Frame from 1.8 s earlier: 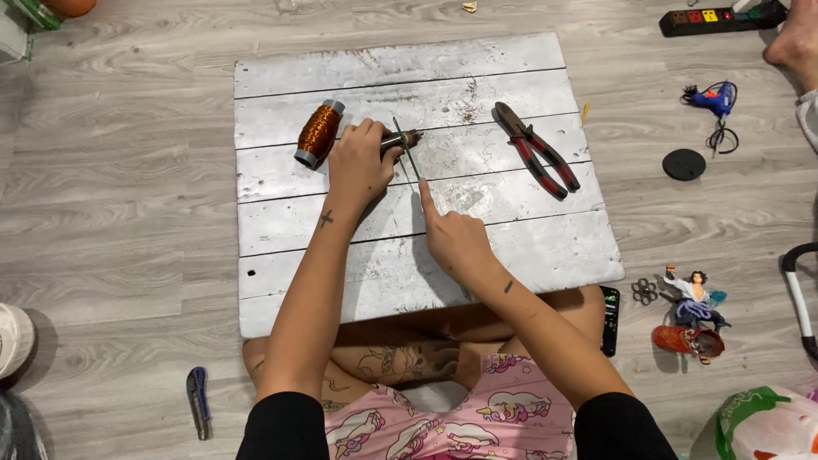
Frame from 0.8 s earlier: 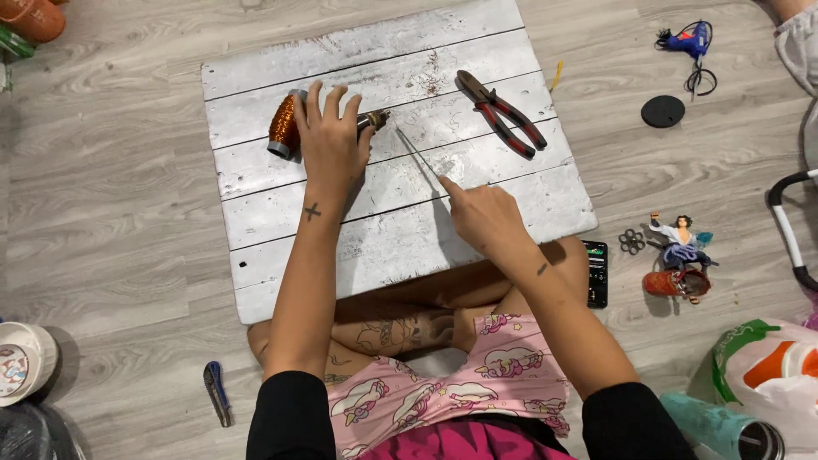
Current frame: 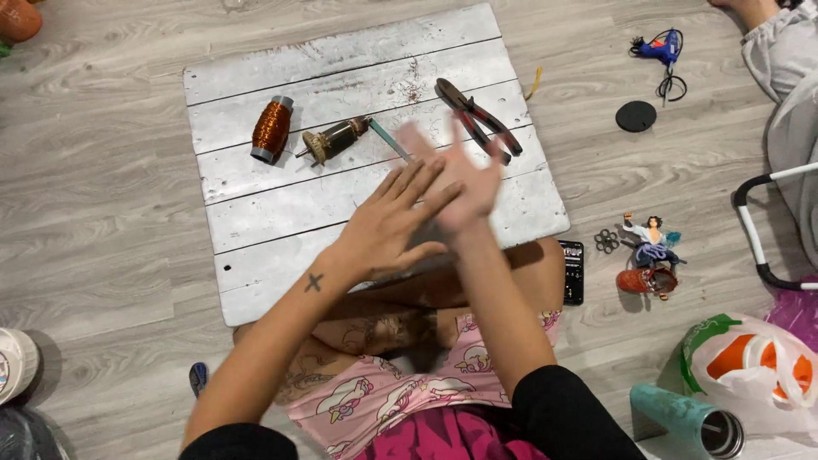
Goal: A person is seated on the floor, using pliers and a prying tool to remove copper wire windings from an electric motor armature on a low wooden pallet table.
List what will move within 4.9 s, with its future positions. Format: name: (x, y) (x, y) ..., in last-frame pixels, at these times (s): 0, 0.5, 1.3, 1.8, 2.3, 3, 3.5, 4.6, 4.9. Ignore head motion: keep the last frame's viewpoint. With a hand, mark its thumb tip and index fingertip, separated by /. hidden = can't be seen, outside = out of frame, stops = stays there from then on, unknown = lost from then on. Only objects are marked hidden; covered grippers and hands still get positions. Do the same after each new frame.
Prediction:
electric motor armature: (335, 139) (358, 123) (394, 207) (389, 216) (391, 205) (394, 200) (392, 199) (395, 199) (399, 196)
teal hacksaw blade: (397, 148) (438, 172) (430, 162) (548, 345) (480, 258) (415, 208) (405, 195) (397, 179) (412, 213)
left hand: (454, 250)/(463, 183) (356, 146)/(341, 127) (373, 216)/(379, 194) (386, 218)/(383, 195) (391, 212)/(385, 189) (392, 205)/(385, 188) stops
right hand: (493, 138)/(453, 110) (469, 227)/(465, 206) (480, 217)/(472, 198) (524, 259)/(525, 287) (495, 202)/(512, 230) (436, 256)/(427, 224) (420, 253)/(418, 215) (416, 239)/(406, 194) (432, 275)/(418, 226)

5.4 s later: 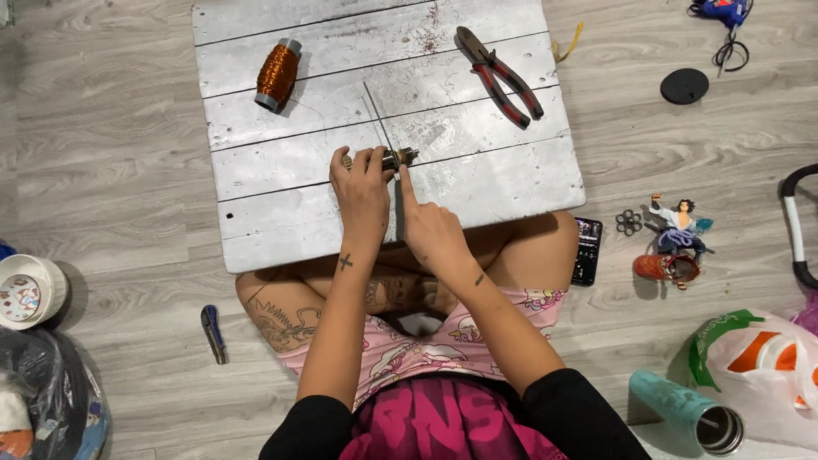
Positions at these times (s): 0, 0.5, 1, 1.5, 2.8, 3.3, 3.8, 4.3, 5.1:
teal hacksaw blade: (394, 155) (392, 150) (395, 158) (405, 185) (401, 176) (391, 152) (394, 163) (403, 184) (389, 146)
right hand: (418, 222)/(406, 167) (415, 220)/(403, 166) (414, 229)/(406, 176) (424, 254)/(415, 201) (422, 247)/(412, 193) (415, 227)/(406, 172) (417, 237)/(407, 182) (422, 256)/(413, 201) (408, 218)/(399, 165)

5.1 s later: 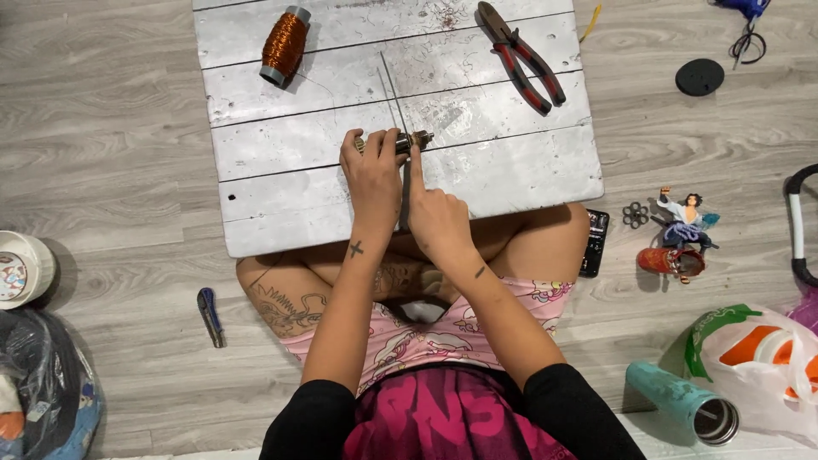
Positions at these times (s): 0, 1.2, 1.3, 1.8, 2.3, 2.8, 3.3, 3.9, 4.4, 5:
teal hacksaw blade: (406, 128) (410, 143) (420, 175) (410, 144) (416, 158) (408, 135) (405, 125) (411, 149) (410, 142) (510, 185)
right hand: (424, 205)/(417, 149) (431, 223)/(423, 167) (438, 253)/(428, 195) (429, 224)/(422, 167) (435, 232)/(425, 175) (427, 211)/(418, 156) (420, 206)/(414, 148) (432, 226)/(421, 166) (429, 219)/(418, 162) (514, 263)/(517, 208)

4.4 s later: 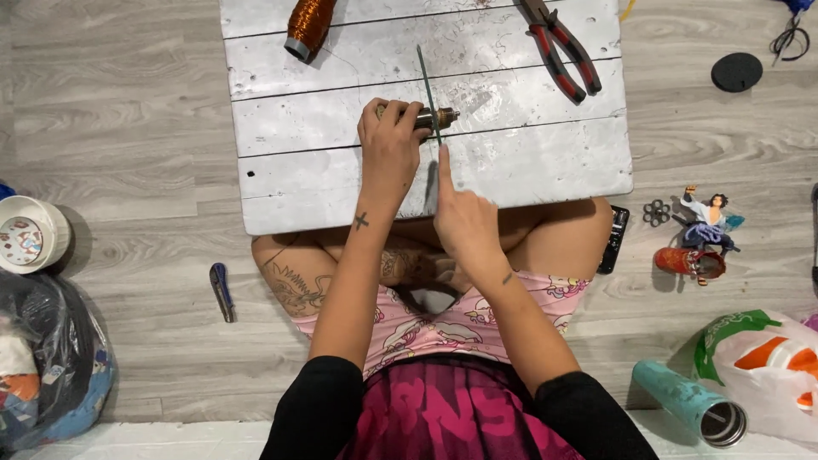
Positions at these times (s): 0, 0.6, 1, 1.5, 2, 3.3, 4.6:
electric motor armature: (422, 119) (420, 114) (397, 121) outside outside outside outside
teal hacksaw blade: (437, 125) (541, 175) (528, 135) (497, 120) stops
red and black pliers: (555, 41) (555, 41) (555, 41) (547, 25) outside (467, 43) (465, 46)
left hand: (426, 127)/(419, 109) (425, 123)/(418, 103) (410, 138)/(395, 98) (398, 8)/outside outside (408, 1)/outside (409, 6)/(390, 9)
right hand: (453, 206)/(446, 146) (540, 256)/(547, 199) (535, 190)/(536, 153) (533, 50)/(559, 40) outside (464, 62)/(476, 63) (463, 51)/(477, 53)

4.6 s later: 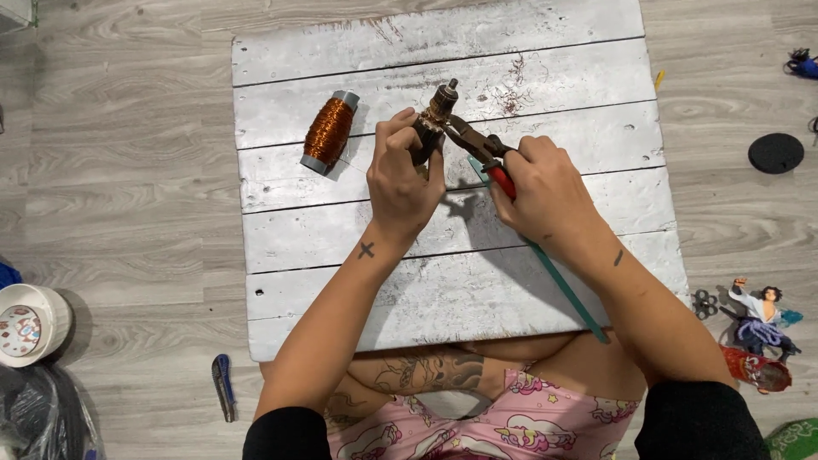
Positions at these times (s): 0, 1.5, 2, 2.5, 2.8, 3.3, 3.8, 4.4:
electric motor armature: (428, 130) (440, 147) (436, 144) (444, 143) stops
red and black pliers: (495, 158) (509, 171) (508, 172) (512, 179) (515, 163) (504, 171) (508, 175) (512, 178)
left hand: (438, 140)/(419, 149) (442, 153)/(444, 118) (445, 154)/(437, 122) (461, 154)/(447, 135) (462, 151)/(442, 127) (460, 146)/(443, 117) (460, 151)/(444, 126) (467, 153)/(447, 132)
right hand: (496, 177)/(511, 178) (516, 189)/(522, 174) (511, 189)/(523, 188) (506, 204)/(520, 199) (512, 181)/(516, 173) (506, 189)/(518, 185) (507, 193)/(526, 193) (508, 203)/(519, 200)

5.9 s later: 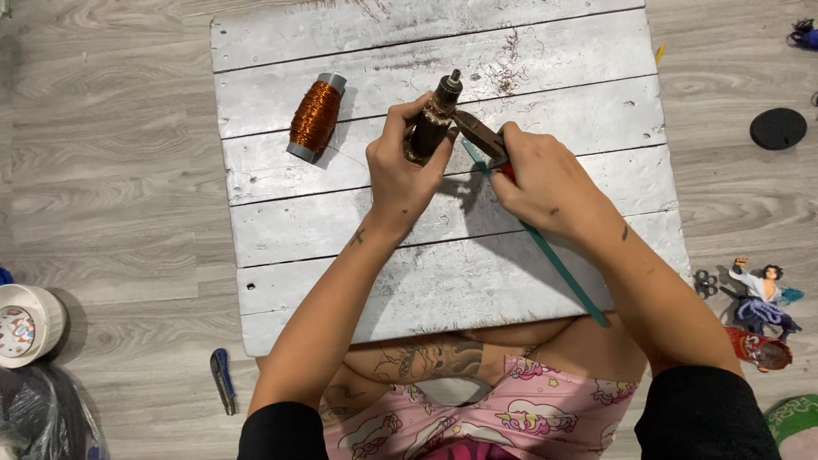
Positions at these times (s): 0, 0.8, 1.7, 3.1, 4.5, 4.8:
electric motor armature: (431, 126) (434, 128) (431, 122) (422, 138) (405, 174) (412, 164)
red and black pliers: (502, 153) (502, 152) (521, 145) (521, 137) (502, 167) (504, 163)
left hand: (449, 133)/(428, 103) (450, 132)/(427, 102) (454, 130)/(436, 102) (423, 148)/(421, 131) (410, 161)/(406, 169) (409, 160)/(413, 157)
right hand: (501, 173)/(507, 162) (507, 170)/(514, 161) (515, 160)/(518, 166) (536, 143)/(518, 120) (501, 181)/(515, 166) (504, 177)/(518, 172)

